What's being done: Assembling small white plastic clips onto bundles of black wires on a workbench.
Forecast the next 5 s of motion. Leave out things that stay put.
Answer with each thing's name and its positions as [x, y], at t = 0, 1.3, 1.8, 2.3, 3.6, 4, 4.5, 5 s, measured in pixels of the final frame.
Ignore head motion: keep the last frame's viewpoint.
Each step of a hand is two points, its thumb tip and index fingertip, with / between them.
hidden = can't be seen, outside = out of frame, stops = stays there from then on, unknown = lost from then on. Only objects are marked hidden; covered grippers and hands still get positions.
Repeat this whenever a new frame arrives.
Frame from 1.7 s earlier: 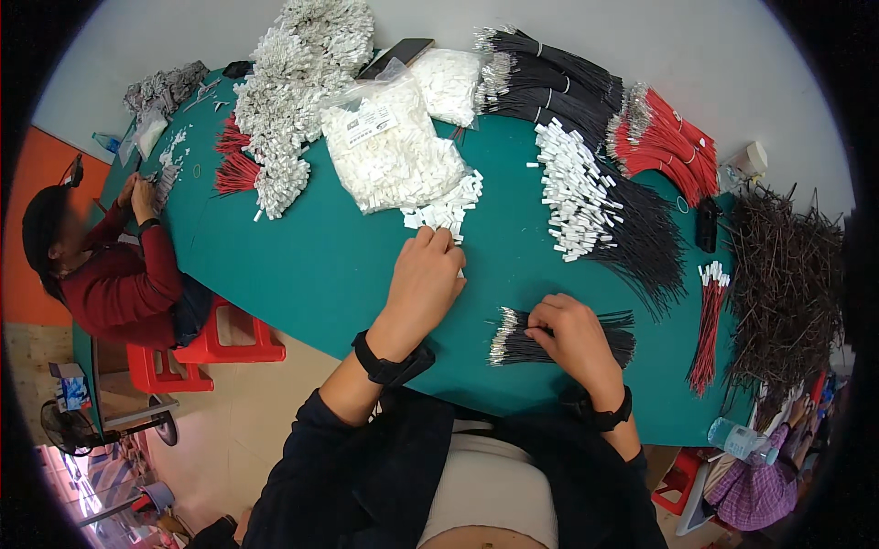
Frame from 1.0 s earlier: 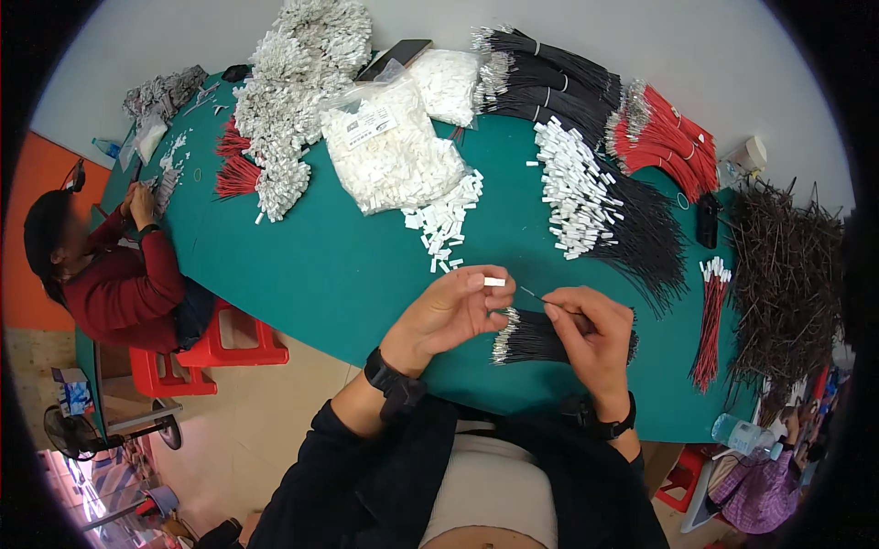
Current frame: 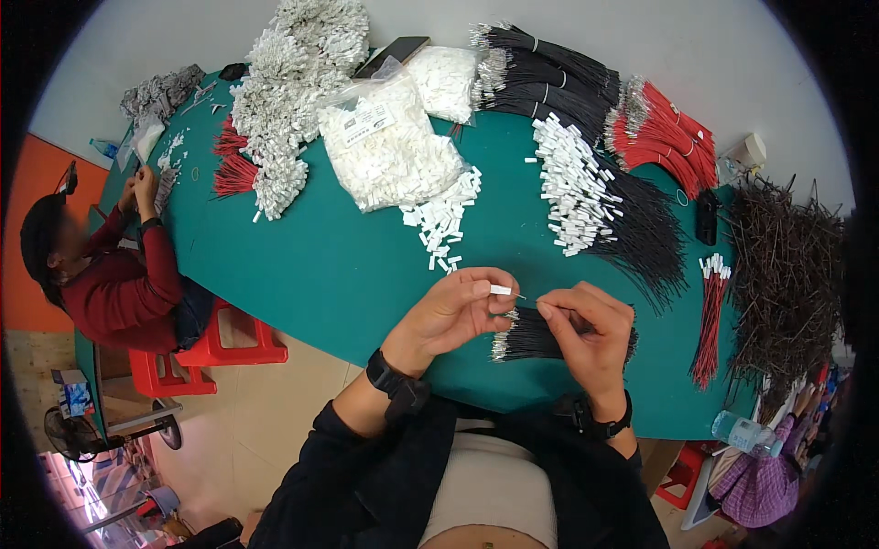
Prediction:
small white plastic clip: [501, 290] [507, 289] [509, 292] [509, 295] [513, 314] stops
thin black wire: [574, 316] [574, 316] [573, 315] [573, 316] [567, 333] [567, 331] [563, 324] [558, 322]
left hand: [483, 282]/[508, 289] [500, 292]/[505, 279] [501, 296]/[505, 282] [501, 297]/[504, 286] [505, 316]/[506, 307] stops
right hand: [544, 306]/[546, 299] [548, 305]/[550, 299] [546, 306]/[547, 301] [544, 307]/[546, 303] [538, 320]/[540, 319] [537, 318]/[537, 316] [532, 313]/[531, 308] [527, 314]/[525, 307]

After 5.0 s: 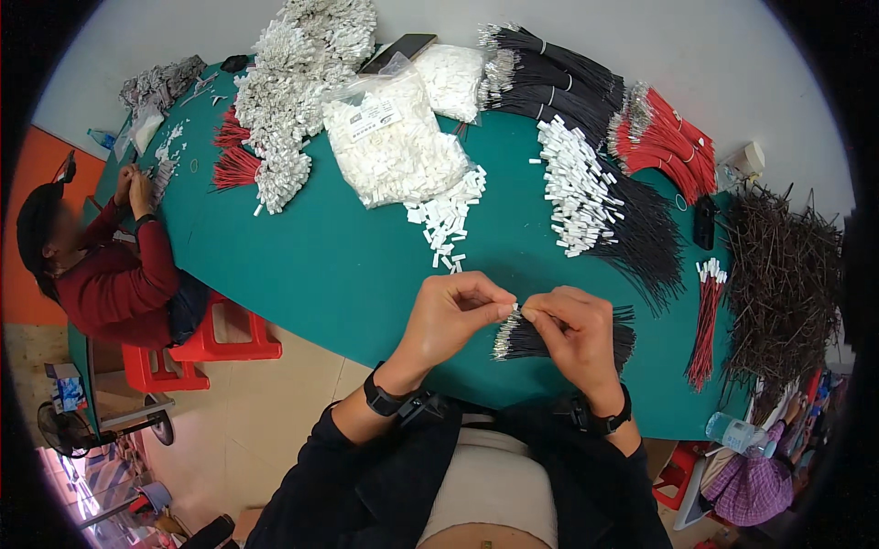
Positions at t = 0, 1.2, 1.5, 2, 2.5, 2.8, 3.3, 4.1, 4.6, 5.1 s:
small white plastic clip: hidden hidden hidden [509, 258] [513, 275] [514, 274] [514, 274] [513, 276] [520, 285] [521, 284]
thin black wire: hidden hidden [588, 310] [587, 305] [586, 292] [585, 294] [583, 296] [579, 298] stops
left hand: [507, 309]/[508, 303] [461, 255]/[460, 251] [485, 250]/[484, 244] [500, 261]/[509, 249] [506, 277]/[510, 267] [509, 276]/[511, 265] [506, 278]/[511, 265] [508, 282]/[512, 269] [510, 290]/[513, 279] [511, 292]/[516, 283]
right hand: [530, 314]/[529, 306] [531, 312]/[533, 309] [534, 306]/[538, 302] [549, 303]/[547, 296] [550, 285]/[554, 278] [550, 286]/[555, 280] [549, 287]/[556, 281] [548, 289]/[553, 283] [540, 289]/[546, 286] [542, 293]/[543, 283]

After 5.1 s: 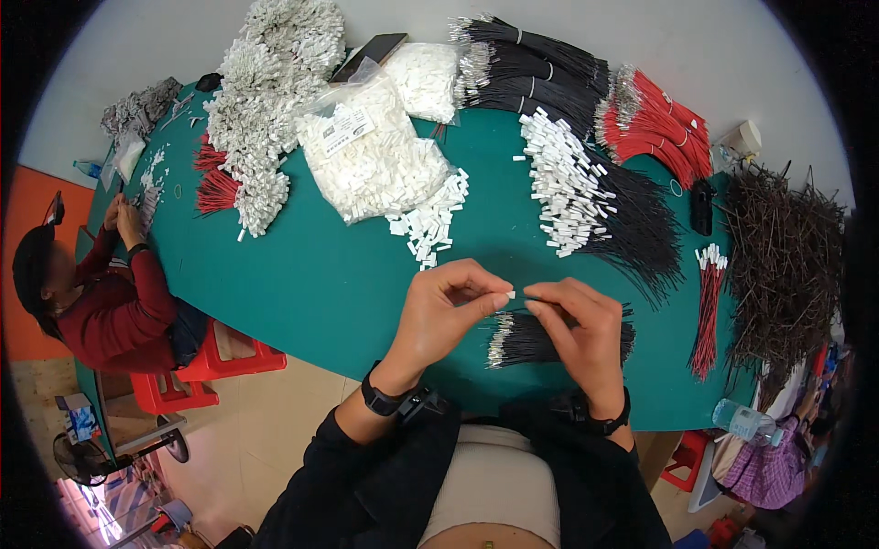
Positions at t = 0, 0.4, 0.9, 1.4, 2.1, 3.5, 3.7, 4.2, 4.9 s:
small white plastic clip: hidden hidden hidden [468, 277] [487, 288] [488, 293] [490, 296] [492, 299] [501, 302]
left hand: [502, 301]/[505, 292] [498, 303]/[501, 294] [439, 279]/[436, 266] [463, 285]/[458, 272] [465, 276]/[497, 283] [467, 277]/[499, 291] [467, 280]/[500, 293] [470, 284]/[501, 298] [492, 305]/[496, 304]
right hand: [532, 302]/[533, 292] [531, 306]/[528, 296] [570, 267]/[574, 259] [527, 308]/[526, 307] [532, 304]/[534, 290] [531, 308]/[533, 297] [531, 305]/[534, 296] [529, 306]/[531, 299] [523, 307]/[526, 303]

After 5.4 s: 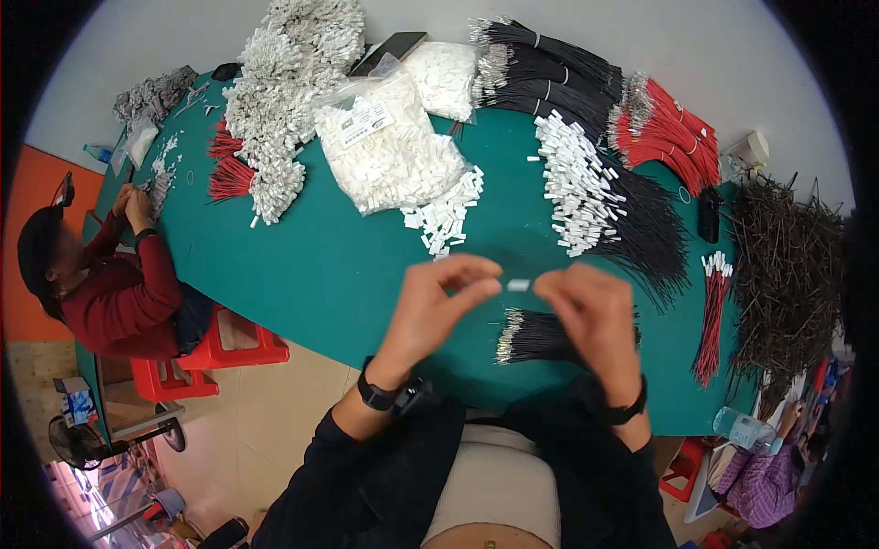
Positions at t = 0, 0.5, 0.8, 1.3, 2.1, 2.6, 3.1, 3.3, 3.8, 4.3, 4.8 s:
small white plastic clip: hidden [459, 276] [483, 272] [507, 278] [521, 297] [517, 287] [511, 286] [513, 289] [518, 300] hidden hidden
left hand: [490, 281]/[489, 282] [459, 284]/[460, 267] [486, 282]/[478, 271] [499, 276]/[502, 262] [513, 295]/[513, 289] [505, 287]/[508, 276] [505, 293]/[507, 278] [506, 297]/[510, 281] [507, 305]/[511, 292] [452, 256]/[449, 243] [479, 248]/[474, 245]
right hand: [548, 286]/[551, 277] [525, 324]/[526, 313] [529, 318]/[528, 311] [540, 297]/[539, 288] [536, 301]/[540, 291] [553, 295]/[555, 291] [549, 299]/[551, 295] [547, 301]/[549, 296] [534, 306]/[536, 300] [611, 231]/[613, 218] [536, 317]/[541, 314]

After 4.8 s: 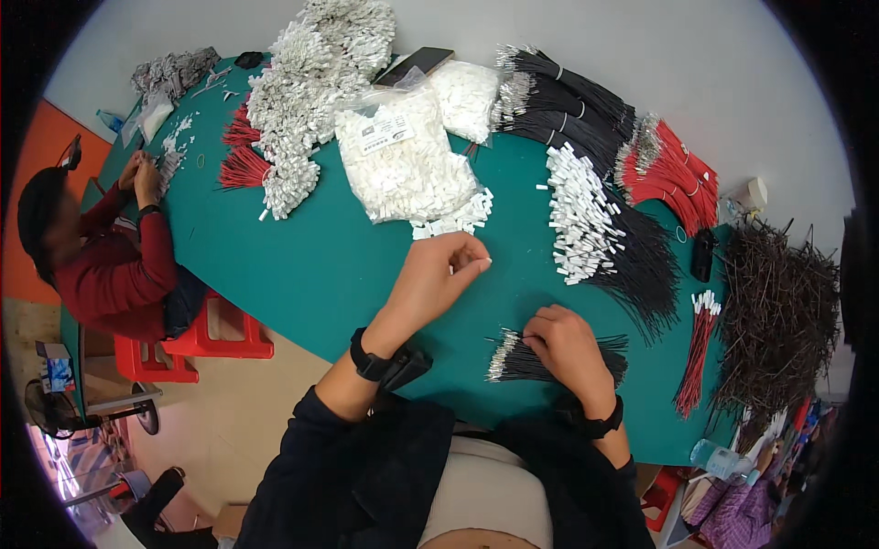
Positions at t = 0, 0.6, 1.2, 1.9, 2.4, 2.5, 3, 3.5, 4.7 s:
small white plastic clip: [489, 259] [515, 282] [518, 294] [521, 297] [514, 302] [516, 304] [519, 310] [523, 316] hidden
left hand: [482, 267]/[478, 263] [503, 276]/[513, 268] [509, 287]/[512, 282] [511, 303]/[512, 291] [509, 311]/[513, 297] [508, 312]/[514, 298] [509, 315]/[515, 303] [512, 319]/[520, 310] [481, 262]/[479, 255]
right hand: [530, 339]/[534, 337] [543, 334]/[543, 326] [552, 318]/[555, 312] [556, 316]/[560, 312] [552, 317]/[555, 314] [550, 318]/[553, 316] [544, 319]/[547, 316] [542, 321]/[543, 317] [534, 345]/[536, 338]

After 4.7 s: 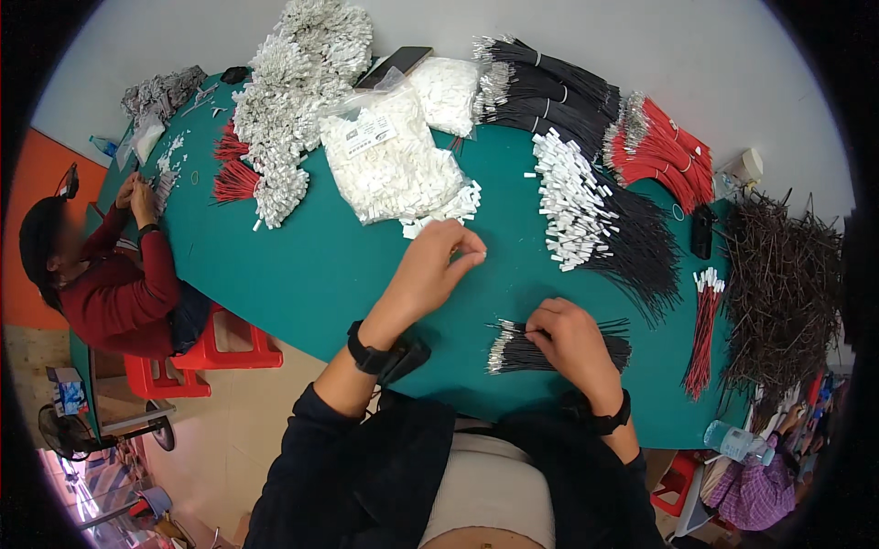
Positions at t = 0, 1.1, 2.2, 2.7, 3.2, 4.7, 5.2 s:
small white plastic clip: [483, 254] [510, 301] [512, 300] [514, 299] [512, 298] [514, 316] [562, 262]
thin black wire: hidden [574, 319] [574, 325] [576, 324] [571, 326] [563, 331] [615, 277]
left hand: [473, 254]/[471, 248] [501, 290]/[509, 287] [499, 291]/[500, 292] [503, 300]/[505, 288] [503, 301]/[505, 290] [504, 319]/[507, 312] [467, 280]/[463, 271]
right hand: [533, 334]/[535, 328] [545, 307]/[546, 303] [542, 313]/[547, 306] [547, 313]/[551, 306] [543, 314]/[547, 308] [534, 320]/[535, 314] [578, 283]/[579, 265]

